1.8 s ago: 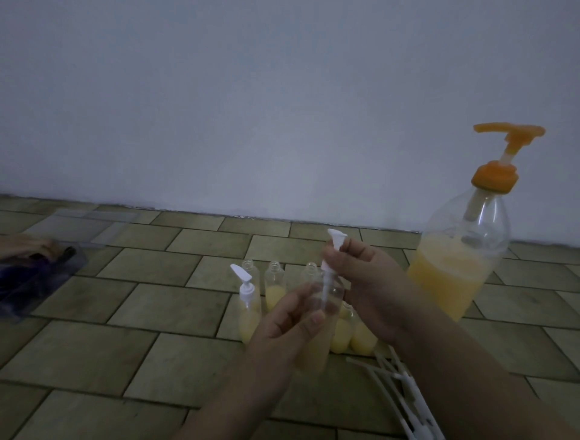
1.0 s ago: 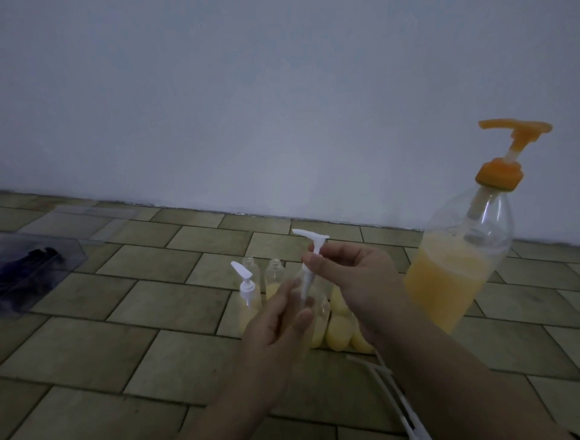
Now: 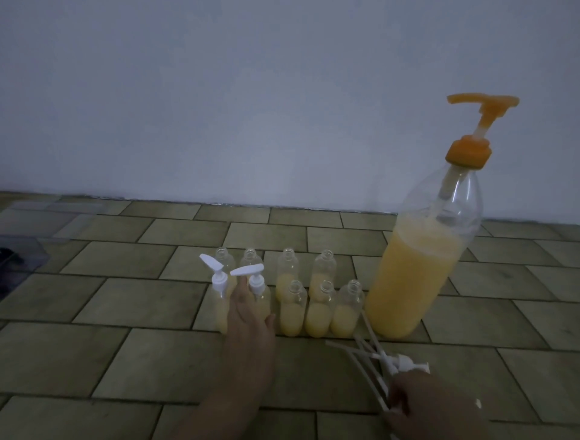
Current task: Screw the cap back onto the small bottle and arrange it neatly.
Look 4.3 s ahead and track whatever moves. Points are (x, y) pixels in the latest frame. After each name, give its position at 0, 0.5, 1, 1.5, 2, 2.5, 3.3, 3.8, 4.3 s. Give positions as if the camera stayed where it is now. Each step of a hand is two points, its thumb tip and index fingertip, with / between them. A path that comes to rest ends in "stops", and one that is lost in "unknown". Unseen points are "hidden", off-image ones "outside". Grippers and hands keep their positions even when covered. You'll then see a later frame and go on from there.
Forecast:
small clear bottle of yellow liquid: (293, 309) (293, 309) (300, 306) (297, 293) (312, 307) (316, 301) (319, 288) (313, 286) (297, 300)
white pump cap: hidden hidden (442, 350) (395, 247) (332, 252) (332, 226) (336, 217) (335, 222) (309, 260)

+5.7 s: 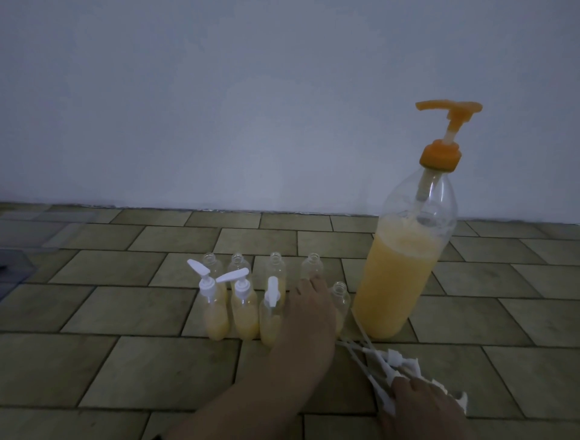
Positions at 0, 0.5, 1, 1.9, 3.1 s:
white pump cap: hidden (463, 345) (496, 261) (340, 225) (335, 238)
left hand: (321, 333)/(321, 312) (356, 285)/(332, 248) (344, 279)/(327, 241) (343, 275)/(333, 242) (345, 276)/(330, 248)
right hand: (369, 393)/(378, 372) (434, 387)/(443, 358) (515, 304)/(497, 268) (328, 244)/(321, 196) (323, 252)/(329, 201)

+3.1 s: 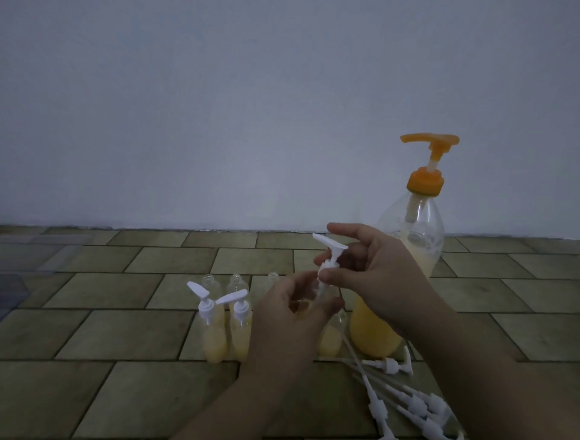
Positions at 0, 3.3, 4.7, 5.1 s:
small clear bottle of yellow liquid: (332, 335) hidden (342, 289) (327, 298)
white pump cap: (331, 259) (293, 289) stops
white pump cap: (379, 411) (395, 378) (388, 235) (343, 240)
left hand: (341, 296)/(326, 269) (354, 316)/(333, 305) (358, 297)/(355, 263) (348, 297)/(338, 257)
right hand: (320, 273)/(324, 224) (375, 391)/(387, 382) (379, 239)/(363, 222) (343, 252)/(338, 217)

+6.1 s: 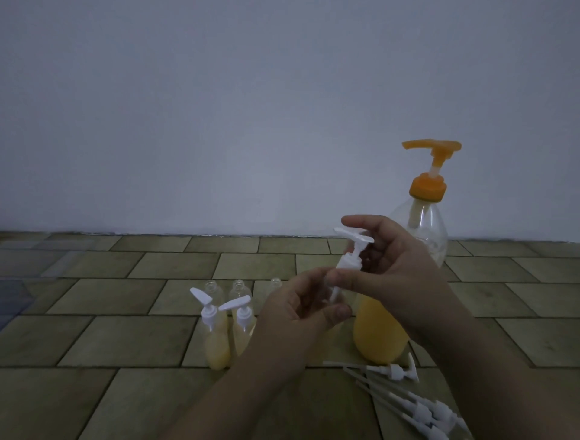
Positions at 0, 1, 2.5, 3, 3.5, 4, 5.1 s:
small clear bottle of yellow liquid: (330, 316) (332, 316) (324, 328) (321, 334) stops
small clear bottle of yellow liquid: (214, 296) (214, 296) (214, 296) (214, 296) (211, 298) (168, 279) (213, 267)
white pump cap: (351, 258) (355, 260) (336, 297) (329, 302) stops
white pump cap: hidden hidden hidden hidden hidden (420, 402) (369, 235)
left hand: (344, 310)/(344, 275) (350, 308)/(349, 272) (210, 270)/(205, 247) (190, 319)/(191, 298) (215, 316)/(219, 299) (179, 275)/(177, 261) (248, 278)/(243, 242)
right hand: (333, 284)/(338, 222) (347, 267)/(351, 205) (322, 300)/(327, 281) (317, 313)/(316, 272) (406, 420)/(407, 410) (260, 439)/(271, 412) (366, 235)/(339, 220)

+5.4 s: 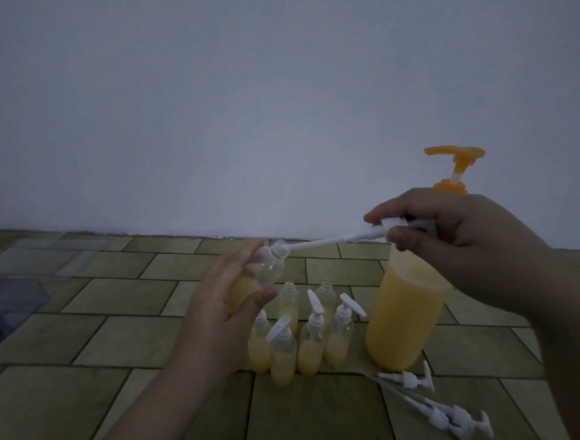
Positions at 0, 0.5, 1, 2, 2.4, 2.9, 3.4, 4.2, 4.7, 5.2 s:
small clear bottle of yellow liquid: (256, 277) (284, 287) (289, 288) (300, 291) (313, 308) (310, 300) (295, 261) (218, 306) (231, 308) (231, 308)
white pump cap: (395, 228) (315, 234) (315, 235) (317, 230) (322, 235) (316, 226) (303, 192) (215, 276) (228, 287) (228, 287)
left hand: (276, 289)/(272, 241) (314, 297)/(300, 257) (323, 291)/(306, 251) (316, 294)/(320, 254) (327, 285)/(336, 273) (312, 277)/(333, 271) (296, 243)/(312, 227) (223, 316)/(228, 289) (210, 308)/(226, 284) (259, 296)/(258, 278)
right hand: (385, 229)/(361, 219) (289, 236)/(301, 209) (309, 250)/(316, 183) (315, 254)/(306, 205) (320, 245)/(300, 231) (321, 230)/(300, 222) (338, 213)/(317, 192) (478, 339)/(438, 288) (428, 399)/(425, 377) (406, 409)/(399, 383)

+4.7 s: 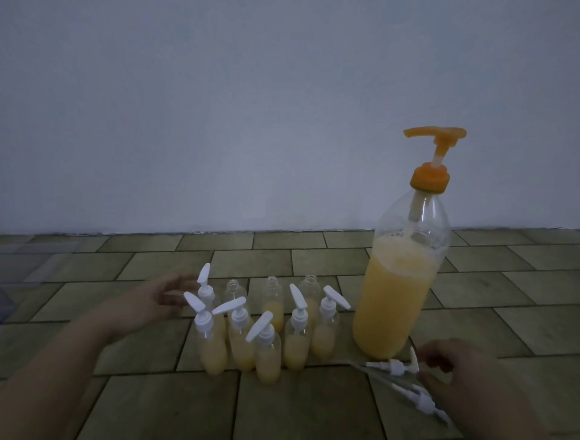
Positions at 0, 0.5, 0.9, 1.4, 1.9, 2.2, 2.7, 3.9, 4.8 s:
small clear bottle of yellow liquid: (236, 297) (236, 296) (236, 297) (248, 263) (239, 226) (242, 257) (249, 264) (267, 278) (268, 274)
white pump cap: hidden hidden hidden (435, 378) (425, 232) (381, 219) (370, 209) (286, 206) (277, 202)
left hand: (189, 309)/(205, 283) (241, 293)/(240, 275) (228, 290)/(227, 292) (245, 259)/(251, 239) (233, 209)/(237, 198) (251, 245)/(255, 220) (262, 252)/(264, 221) (282, 259)/(292, 229) (281, 247)/(290, 226)
right hand: (415, 387)/(411, 366) (393, 398)/(386, 371) (391, 410)/(384, 385) (415, 390)/(414, 374) (426, 257)/(406, 225) (379, 225)/(365, 203) (366, 213)/(354, 200) (277, 237)/(282, 178) (288, 217)/(274, 196)

